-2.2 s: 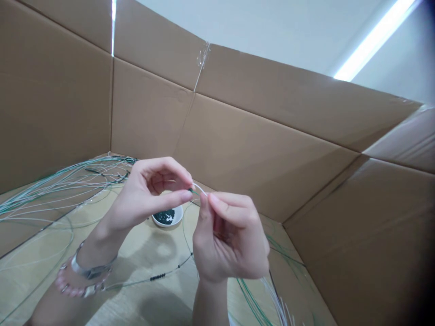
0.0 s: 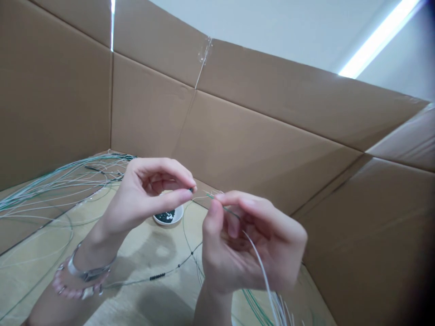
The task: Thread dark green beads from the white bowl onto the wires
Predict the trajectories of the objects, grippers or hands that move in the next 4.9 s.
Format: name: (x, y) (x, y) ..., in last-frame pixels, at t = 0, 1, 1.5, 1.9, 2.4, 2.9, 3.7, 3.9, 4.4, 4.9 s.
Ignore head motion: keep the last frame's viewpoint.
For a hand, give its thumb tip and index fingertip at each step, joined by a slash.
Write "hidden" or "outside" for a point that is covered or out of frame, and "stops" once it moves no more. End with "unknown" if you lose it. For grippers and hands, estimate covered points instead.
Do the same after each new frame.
beaded green and white wire pair: (192, 253) (192, 256) (196, 257) stops
left hand: (196, 194)/(194, 187) (198, 194)/(203, 192) (193, 181)/(189, 177) (192, 183)/(189, 179) (184, 182)/(190, 182) (188, 182)/(194, 182) (190, 181)/(195, 183) (189, 182)/(193, 184) (190, 185)/(201, 190) (191, 189)/(201, 194)
right hand: (212, 197)/(238, 195) (200, 196)/(220, 194) (241, 203)/(218, 175) (219, 202)/(218, 192) (213, 193)/(208, 194) (210, 193)/(207, 197) (210, 194)/(207, 199) (210, 195)/(206, 200) (214, 195)/(211, 191) (210, 195)/(206, 194)

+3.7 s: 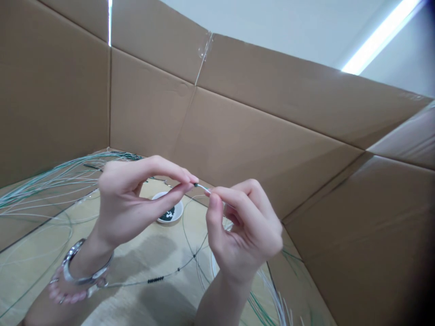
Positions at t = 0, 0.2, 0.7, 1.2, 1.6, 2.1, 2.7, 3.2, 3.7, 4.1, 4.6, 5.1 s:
beaded green and white wire pair: (195, 256) (195, 257) (197, 259) (197, 259) (196, 258) (194, 259) (193, 265) (191, 257) (188, 231) (186, 225) (176, 202) (173, 194)
dark green bead: (195, 185) (195, 185) (197, 189) (199, 192) (200, 192) (197, 187) (193, 184) (204, 184) (206, 177) (191, 173) (179, 178) (172, 172)
left hand: (190, 180)/(195, 181) (189, 181)/(194, 182) (190, 183)/(202, 188) (192, 188)/(202, 193) (192, 187)/(205, 191) (192, 189)/(196, 183) (190, 183)/(185, 173) (166, 161)/(153, 146) (159, 228)/(200, 167) (190, 181)/(193, 165) (163, 135)/(156, 144) (154, 126)/(151, 136)
right hand: (211, 193)/(208, 198) (211, 194)/(207, 198) (215, 194)/(212, 189) (211, 193)/(207, 193) (209, 192)/(206, 195) (209, 195)/(211, 199) (196, 185)/(194, 184) (202, 188)/(201, 187) (203, 179)/(204, 180) (188, 175)/(192, 178) (177, 181)/(178, 181) (166, 173)/(163, 173)

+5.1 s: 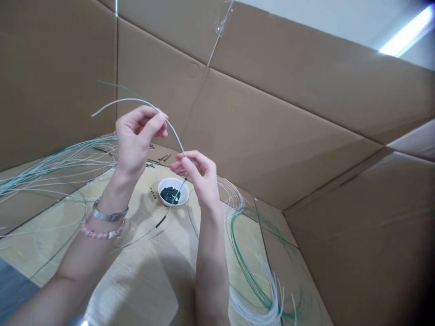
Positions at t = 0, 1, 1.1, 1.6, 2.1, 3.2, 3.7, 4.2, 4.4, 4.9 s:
beaded green and white wire pair: (186, 179) (188, 182) (188, 180) (180, 164) (183, 157) (251, 163) (243, 163) (235, 160) (236, 162) (227, 174)
dark green bead: (186, 158) (189, 158) (188, 157) (181, 152) (179, 130) hidden hidden hidden hidden hidden
left hand: (170, 108)/(165, 119) (189, 157)/(186, 160) (188, 150)/(185, 155) (170, 116)/(168, 122) (150, 103)/(153, 107) (218, 173)/(198, 187) (200, 152)/(173, 169) (169, 137)/(154, 156) (179, 149)/(169, 167) (212, 166)/(204, 185)
right hand: (179, 158)/(176, 158) (189, 157)/(181, 163) (189, 157)/(182, 163) (179, 170)/(169, 164) (157, 199)/(152, 205) (234, 164)/(208, 171) (243, 158)/(224, 150) (246, 158)/(232, 153) (239, 160)/(230, 155) (224, 176)/(225, 163)

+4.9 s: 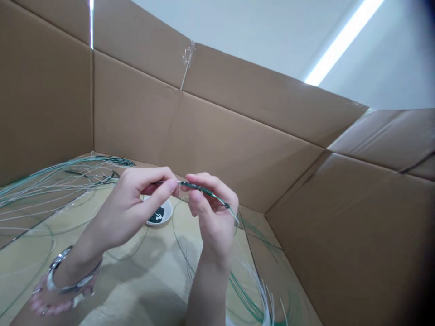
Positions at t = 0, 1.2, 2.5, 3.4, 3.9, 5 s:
beaded green and white wire pair: (192, 186) (185, 191) (183, 190) (184, 190) (188, 177) (188, 189)
left hand: (179, 180)/(175, 198) (174, 179)/(172, 188) (170, 175)/(167, 182) (167, 174)/(165, 182) (162, 165)/(158, 171) (173, 167)/(184, 198)
right hand: (189, 188)/(188, 176) (178, 194)/(187, 187) (182, 197)/(183, 192) (183, 194)/(186, 192) (199, 186)/(206, 180) (215, 167)/(207, 172)

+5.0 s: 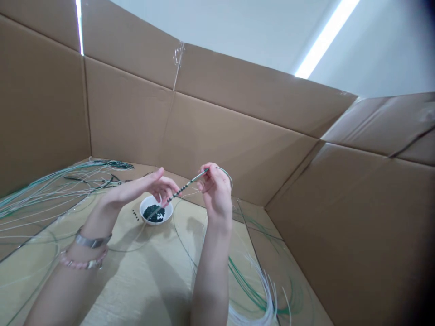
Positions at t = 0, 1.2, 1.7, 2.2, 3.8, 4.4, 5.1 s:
beaded green and white wire pair: (186, 187) (168, 216) (160, 214) (160, 213) (182, 238) (181, 234) (187, 197)
dark green bead: hidden hidden hidden hidden (132, 211) (162, 177) (160, 183)
left hand: (169, 166)/(182, 196) (160, 151)/(175, 158) (160, 150)/(172, 159) (178, 168)/(168, 186) (137, 208)/(137, 204) (163, 175)/(159, 166) (165, 189)/(160, 179)
right hand: (209, 163)/(203, 169) (157, 172)/(159, 191) (156, 167)/(152, 183) (174, 162)/(163, 162) (181, 164)/(169, 179) (184, 177)/(175, 176) (189, 188)/(176, 189)

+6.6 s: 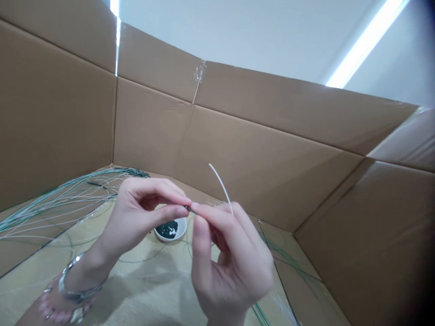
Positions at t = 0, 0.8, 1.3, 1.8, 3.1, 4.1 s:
beaded green and white wire pair: (204, 222) (206, 250) (206, 250) (206, 250) (206, 249) (202, 267)
left hand: (191, 211)/(192, 206) (184, 200)/(182, 196) (187, 206)/(186, 200) (187, 204)/(185, 201) (189, 206)/(186, 202) (193, 210)/(194, 208)
right hand: (202, 216)/(195, 204) (219, 215)/(240, 203) (214, 219)/(235, 199) (216, 215)/(232, 200) (219, 212)/(233, 205) (203, 216)/(204, 211)

